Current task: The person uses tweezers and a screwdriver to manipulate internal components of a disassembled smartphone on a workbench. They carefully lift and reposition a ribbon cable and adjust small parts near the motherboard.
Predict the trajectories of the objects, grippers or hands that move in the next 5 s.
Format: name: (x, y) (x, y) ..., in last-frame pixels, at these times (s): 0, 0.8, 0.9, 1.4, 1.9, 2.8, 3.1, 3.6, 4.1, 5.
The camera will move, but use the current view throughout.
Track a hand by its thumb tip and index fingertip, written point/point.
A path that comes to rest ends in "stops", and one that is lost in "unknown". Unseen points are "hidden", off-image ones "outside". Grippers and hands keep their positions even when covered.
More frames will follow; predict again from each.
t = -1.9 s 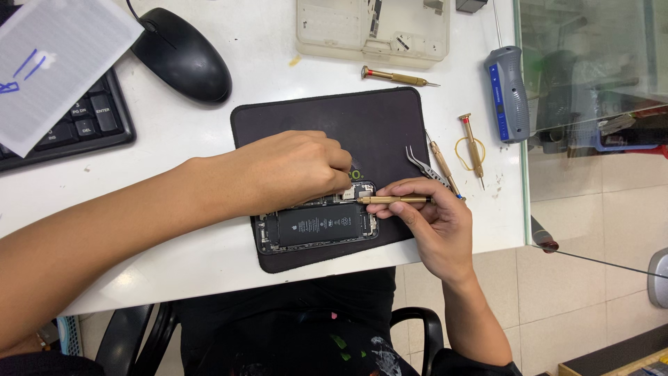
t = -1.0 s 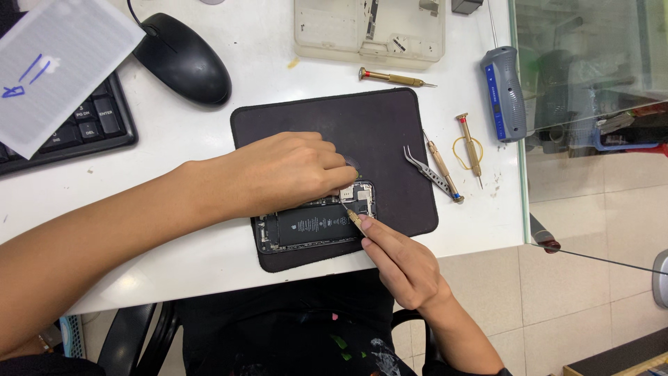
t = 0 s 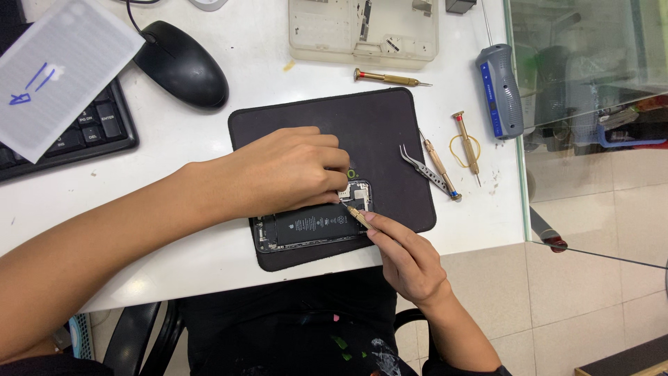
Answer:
gold screwdriver with black cap: (363, 219) (360, 217) (361, 217) (365, 217) (383, 222) (361, 173) (362, 174) (359, 175) (360, 175) (388, 175)
left hand: (336, 205)/(334, 189) (334, 210)/(335, 186) (330, 208)/(332, 186) (321, 202)/(324, 191) (331, 203)/(344, 185) (327, 213)/(327, 180) (331, 206)/(325, 183) (331, 198)/(328, 182) (322, 194)/(321, 186) (438, 27)/(443, 27)
right hand: (376, 231)/(374, 226) (369, 228)/(370, 221) (370, 228)/(370, 221) (373, 226)/(374, 222) (385, 226)/(392, 211) (330, 189)/(341, 174) (335, 187)/(342, 175) (336, 186)/(341, 173) (336, 192)/(340, 175) (365, 182)/(362, 167)

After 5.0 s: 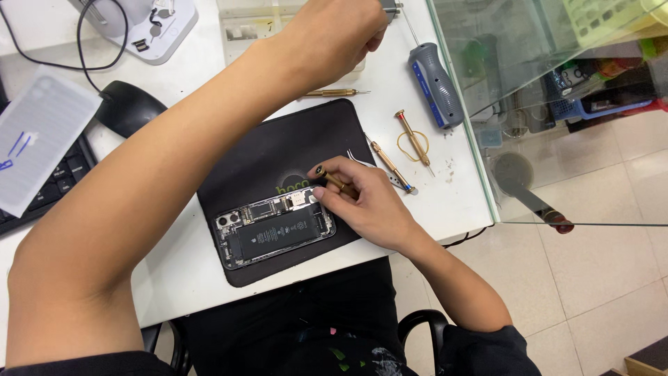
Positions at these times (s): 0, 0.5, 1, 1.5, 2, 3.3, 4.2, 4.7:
gold screwdriver with black cap: (339, 184) (341, 186) (353, 172) (324, 157) (336, 153) (353, 158) (324, 218) (346, 204)
left hand: (363, 41)/(367, 41) (362, 42)/(363, 39) (318, 112)/(321, 99) (265, 177)/(270, 162) (254, 165)/(257, 151) (242, 168)/(245, 149) (283, 210)/(285, 197) (283, 216)/(295, 197)
right hand: (317, 193)/(314, 180) (317, 194)/(314, 181) (335, 175)/(330, 168) (309, 164)/(306, 162) (315, 161)/(314, 149) (331, 167)/(329, 147) (324, 218)/(303, 201) (343, 203)/(324, 189)

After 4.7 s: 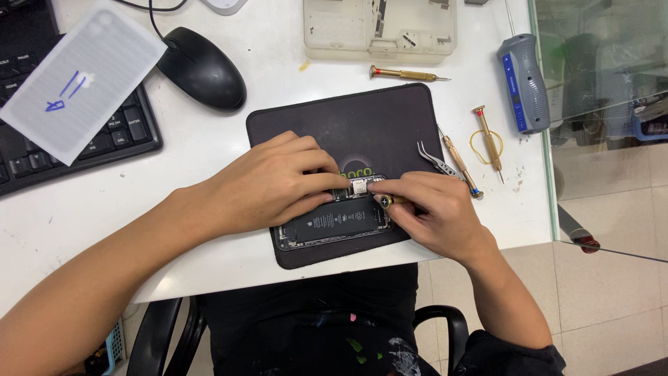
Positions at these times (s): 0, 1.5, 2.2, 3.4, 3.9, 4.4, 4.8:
gold screwdriver with black cap: (391, 202) (370, 219) (417, 181) (419, 174) (431, 187) stops
left hand: (328, 205)/(342, 187) (355, 186)/(351, 180) (354, 185)/(353, 177) (360, 187)/(355, 181) (358, 184)/(354, 176) stops
right hand: (387, 200)/(372, 183) (357, 207)/(352, 193) (419, 186)/(419, 168) (419, 180)/(420, 163) (453, 164)/(456, 154) (491, 165)/(496, 154) (440, 163)/(442, 145)

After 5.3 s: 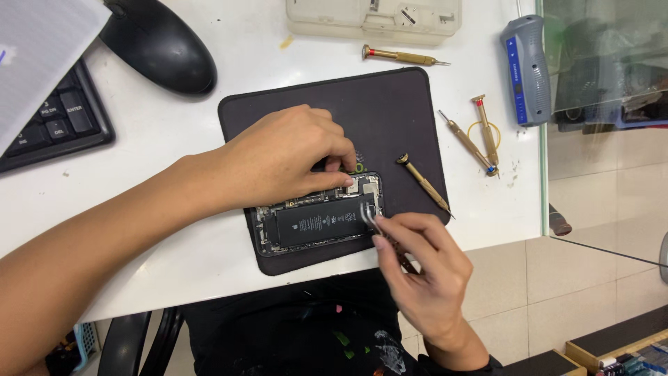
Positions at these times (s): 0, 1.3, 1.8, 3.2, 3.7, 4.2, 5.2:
curved metal tweezers: (389, 240) (369, 229) (367, 228) (367, 229) (368, 227) stops
left hand: (348, 186)/(342, 172) (344, 182)/(336, 173) (345, 183)/(336, 173) (344, 183)/(335, 173) (343, 183)/(336, 173) (341, 170)/(341, 168) (339, 173)/(338, 169)
right hand: (378, 235)/(382, 214) (350, 220)/(352, 202) (349, 222)/(352, 203) (348, 218)/(352, 201) stops

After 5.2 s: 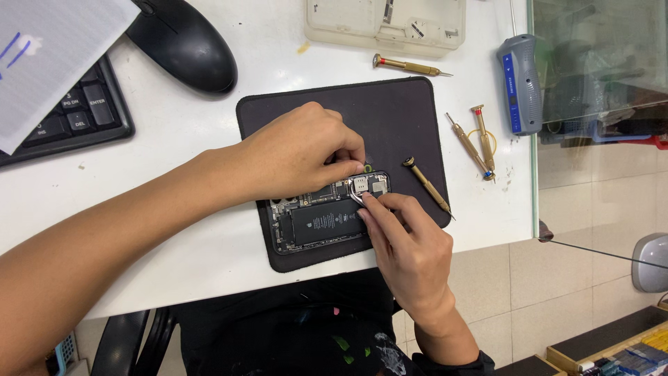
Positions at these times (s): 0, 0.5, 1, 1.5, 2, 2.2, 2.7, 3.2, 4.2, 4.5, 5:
curved metal tweezers: (380, 220) (385, 214) (401, 212) (400, 208) (398, 208) (396, 209) (394, 212) (393, 215) (396, 220) stops
left hand: (357, 172)/(354, 168) (357, 173)/(354, 169) (354, 187)/(352, 176) (358, 186)/(355, 181) (360, 188)/(356, 184) (359, 187)/(357, 183) (359, 187)/(355, 182) (358, 187)/(354, 183) (358, 187)/(356, 183) (356, 195)/(358, 183) (353, 195)/(355, 184)
right hand: (362, 211)/(366, 194) (367, 209)/(371, 192) (391, 209)/(388, 193) (394, 212)/(392, 195) (390, 219)/(387, 197) (388, 217)/(385, 198) (388, 219)/(385, 199) (387, 221)/(382, 202) stops

